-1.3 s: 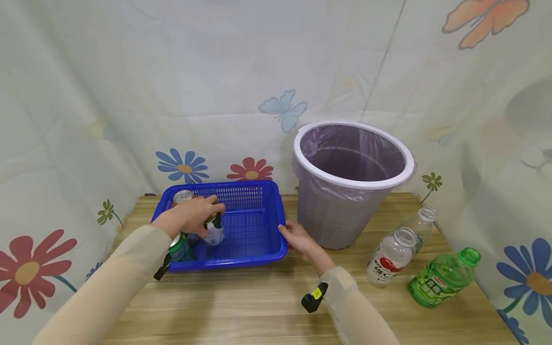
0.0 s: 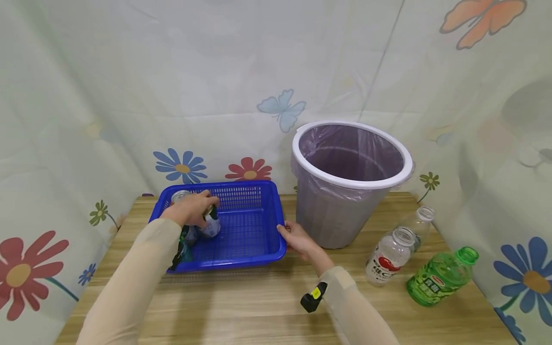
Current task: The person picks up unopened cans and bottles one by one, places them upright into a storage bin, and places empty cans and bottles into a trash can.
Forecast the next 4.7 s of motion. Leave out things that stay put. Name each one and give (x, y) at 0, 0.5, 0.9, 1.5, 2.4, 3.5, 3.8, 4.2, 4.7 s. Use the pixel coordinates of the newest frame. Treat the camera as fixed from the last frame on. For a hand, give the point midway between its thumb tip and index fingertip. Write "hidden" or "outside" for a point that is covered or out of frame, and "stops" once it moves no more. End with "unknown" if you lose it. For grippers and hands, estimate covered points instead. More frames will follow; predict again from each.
left hand: (221, 216) (221, 215) (220, 214) (220, 210) (219, 200) (220, 200) (220, 200) (221, 200) (225, 201)

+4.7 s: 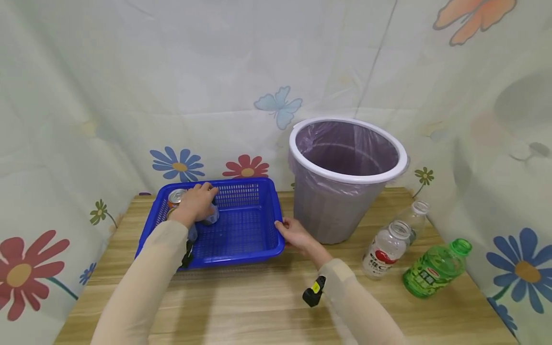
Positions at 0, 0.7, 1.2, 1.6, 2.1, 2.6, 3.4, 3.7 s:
left hand: (223, 198) (229, 202) (235, 201) (246, 195) (264, 180) (276, 165) (286, 146) (293, 143)
right hand: (279, 223) (285, 222) (291, 231) (296, 240) (311, 240) (329, 241) (372, 242) (389, 246)

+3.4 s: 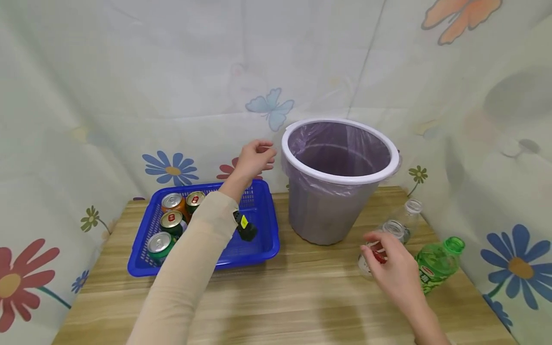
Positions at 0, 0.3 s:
right hand: (366, 242) (382, 245)

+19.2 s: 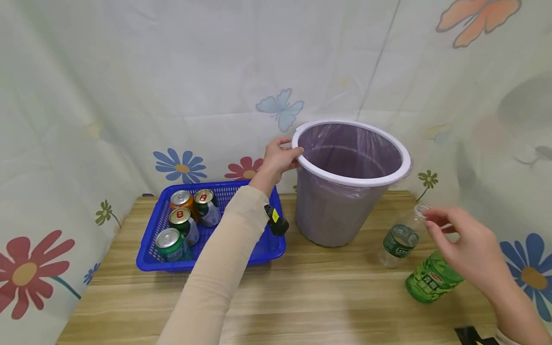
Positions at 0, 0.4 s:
right hand: (425, 219) (451, 224)

